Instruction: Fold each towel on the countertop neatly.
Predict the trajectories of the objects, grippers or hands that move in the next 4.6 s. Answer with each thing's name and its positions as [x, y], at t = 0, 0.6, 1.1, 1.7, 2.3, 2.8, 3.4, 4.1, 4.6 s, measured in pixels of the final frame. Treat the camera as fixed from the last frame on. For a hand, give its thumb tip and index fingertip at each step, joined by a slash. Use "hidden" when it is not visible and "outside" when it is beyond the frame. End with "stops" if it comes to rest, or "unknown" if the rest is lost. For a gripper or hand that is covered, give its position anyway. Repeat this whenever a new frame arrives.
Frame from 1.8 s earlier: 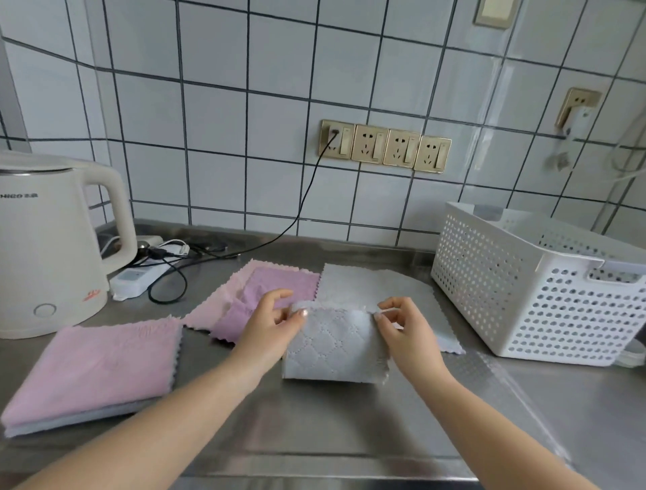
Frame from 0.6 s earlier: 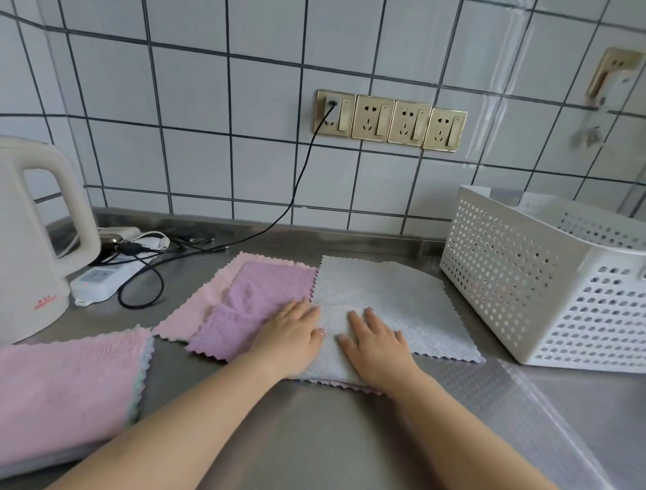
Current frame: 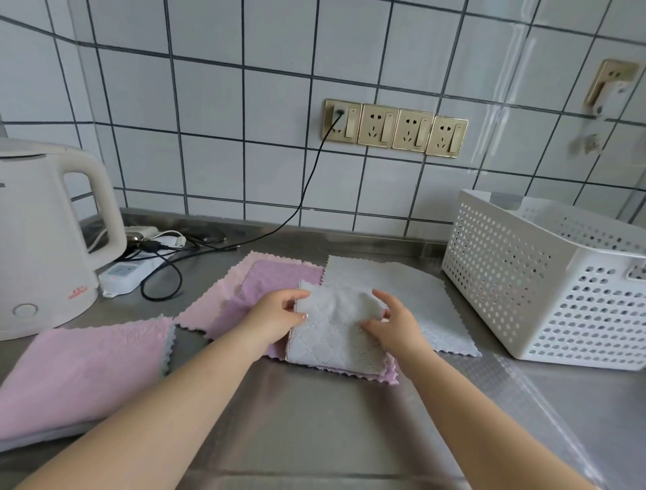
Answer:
gray quilted towel: [337, 329] [103, 339] [96, 360] stops
purple and gray towel: [402, 298] [402, 298] [402, 298] [402, 298] [402, 298] [385, 300] [384, 285] [356, 350] [363, 396]
left hand: [302, 319]/[309, 294] [54, 327]/[73, 298] [34, 332]/[49, 308] [86, 348]/[97, 318] [281, 300]/[296, 292] [349, 324]/[342, 322] [324, 288]/[341, 282] [268, 415]/[289, 401] [279, 398]/[275, 396]
right hand: [361, 318]/[369, 287] [152, 321]/[148, 305] [143, 319]/[148, 297] [109, 344]/[142, 315] [316, 312]/[313, 294] [418, 329]/[411, 327] [447, 304]/[432, 280] [464, 407]/[435, 391] [449, 419]/[455, 428]

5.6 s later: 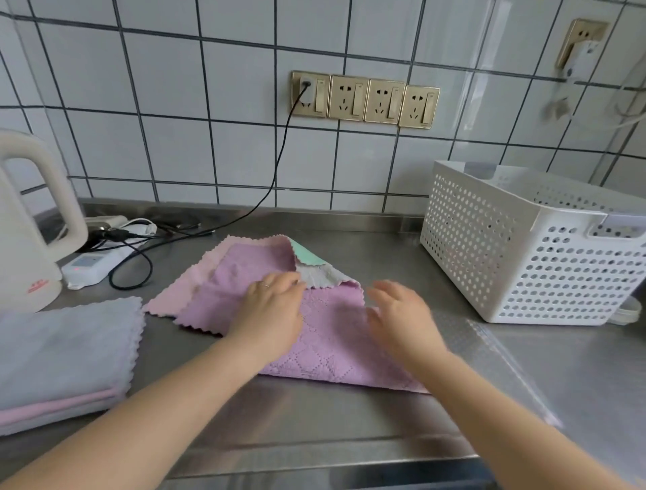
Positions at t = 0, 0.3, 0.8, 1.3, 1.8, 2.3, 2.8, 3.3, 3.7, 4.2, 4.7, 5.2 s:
purple and gray towel: [338, 349] [339, 344] [332, 342] [313, 342] [331, 329] [333, 319] [311, 341] [301, 346] [301, 341] [301, 334] [301, 311] [305, 308]
left hand: [292, 307]/[302, 277] [313, 337]/[307, 302] [293, 339]/[267, 305] [255, 346]/[237, 327] [239, 307]/[231, 289] [262, 277]/[264, 264] [273, 308]/[270, 272] [273, 402]/[288, 387] [278, 435]/[292, 379] [267, 372]/[245, 381] [271, 296]/[271, 269] [272, 287]/[266, 268]
right hand: [372, 307]/[366, 292] [321, 339]/[325, 313] [359, 353]/[375, 317] [320, 313]/[330, 313] [319, 277]/[332, 275] [333, 236]/[305, 226] [328, 315]/[335, 275] [321, 418]/[314, 407] [327, 402]/[322, 400] [337, 406]/[325, 370] [329, 292]/[343, 303] [338, 273]/[339, 279]

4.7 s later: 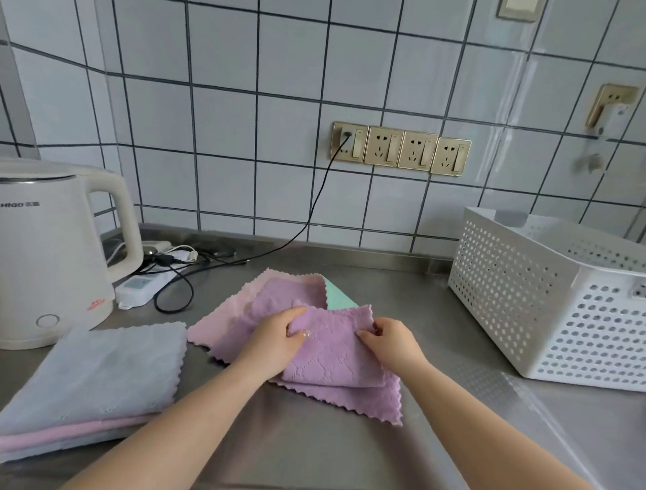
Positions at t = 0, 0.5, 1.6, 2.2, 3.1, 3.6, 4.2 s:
purple and gray towel: [331, 348] [334, 344] [330, 346] [248, 311] [118, 356] stops
left hand: [306, 331]/[306, 304] [306, 322]/[300, 303] [305, 331]/[298, 312] [210, 297]/[218, 273] [67, 338]/[73, 307] [110, 346]/[117, 318] [186, 304]/[185, 298]
right hand: [361, 331]/[375, 344] [371, 313]/[370, 319] [353, 339]/[361, 314] [292, 298]/[281, 282] [161, 329]/[170, 318] [123, 347]/[142, 332] [246, 326]/[259, 302]

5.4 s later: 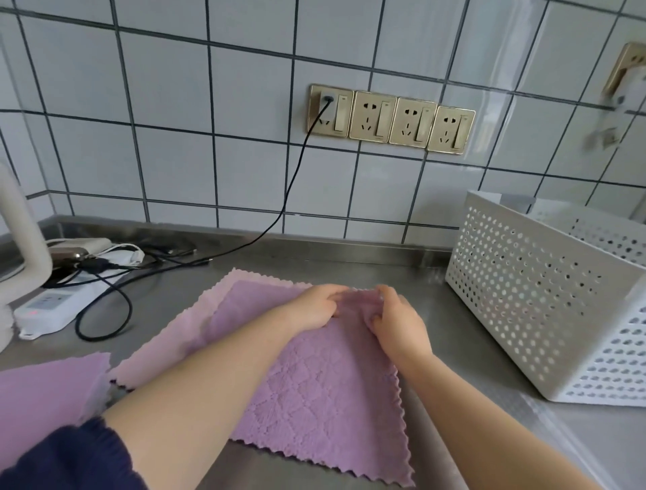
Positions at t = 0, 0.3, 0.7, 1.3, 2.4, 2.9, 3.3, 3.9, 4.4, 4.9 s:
purple and gray towel: [318, 369] [303, 372] [295, 358] [302, 384] [308, 348] [320, 249] [347, 289] outside [317, 460] [313, 462]
left hand: [328, 304]/[349, 287] [288, 321]/[306, 306] [256, 399]/[265, 355] [241, 461]/[251, 450] [207, 305]/[224, 303] [224, 169]/[237, 167] [166, 153]/[201, 146] outside [221, 385]/[229, 375] [313, 444]/[331, 401]
right hand: [376, 313]/[378, 288] [339, 351]/[328, 313] [300, 426]/[301, 373] outside/[367, 458] [409, 336]/[387, 318] [427, 196]/[422, 195] [534, 199]/[518, 193] outside [412, 403]/[423, 410] [335, 422]/[320, 372]

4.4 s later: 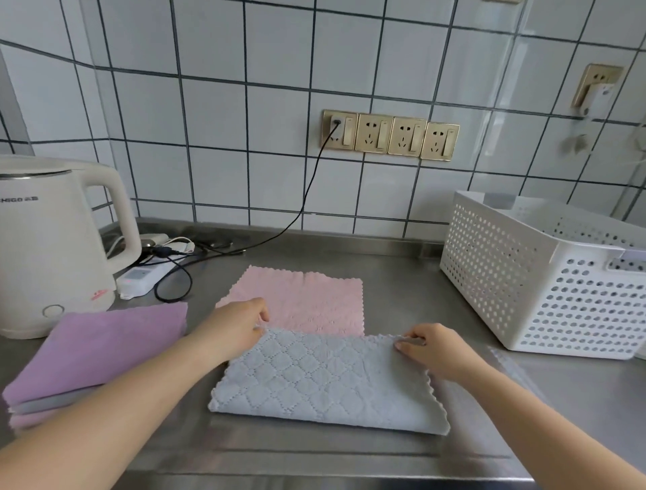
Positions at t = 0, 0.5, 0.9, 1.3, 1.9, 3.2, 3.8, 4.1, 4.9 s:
purple and gray towel: [328, 379] [325, 374] [331, 383] [325, 386] [321, 382] [356, 372] [360, 357] [358, 324] [352, 315]
left hand: [262, 325]/[266, 319] [325, 361]/[338, 339] [322, 366]/[307, 328] [281, 371]/[266, 328] [263, 378]/[260, 335] [301, 401]/[320, 407] [317, 343]/[312, 358] [322, 297]/[316, 278] [328, 293]/[328, 285]
right hand: [397, 341]/[406, 349] [340, 346]/[330, 318] [357, 383]/[367, 340] [362, 361]/[368, 331] [309, 332]/[322, 326] [372, 406]/[364, 404] [376, 409]/[369, 362] [390, 321]/[401, 283] [384, 293]/[382, 277]

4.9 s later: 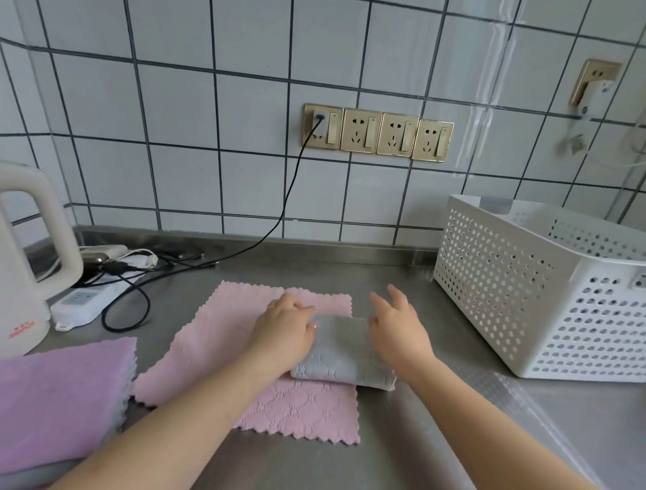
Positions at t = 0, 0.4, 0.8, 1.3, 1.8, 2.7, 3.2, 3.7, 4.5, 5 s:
purple and gray towel: [341, 351] [337, 352] [334, 352] [332, 345] [170, 317] [17, 396] outside stops
pink and green towel: [252, 359] [252, 359] [252, 359] [252, 359] [252, 359] [252, 359] [252, 359] [252, 359] [276, 369] [316, 451]
left hand: [312, 316]/[313, 305] [329, 337]/[328, 313] [318, 335]/[301, 308] [314, 339]/[320, 311] [137, 299]/[157, 266] outside [22, 392]/[51, 351] [121, 362]/[131, 354] [179, 428]/[195, 439] [253, 466]/[262, 459]
right hand: [376, 314]/[373, 294] [340, 339]/[334, 322] [347, 337]/[357, 320] [347, 335]/[365, 310] [222, 297]/[225, 277] [92, 348]/[101, 323] [42, 391]/[72, 353] [202, 369]/[208, 335] [368, 415]/[371, 408] [442, 448]/[429, 437]

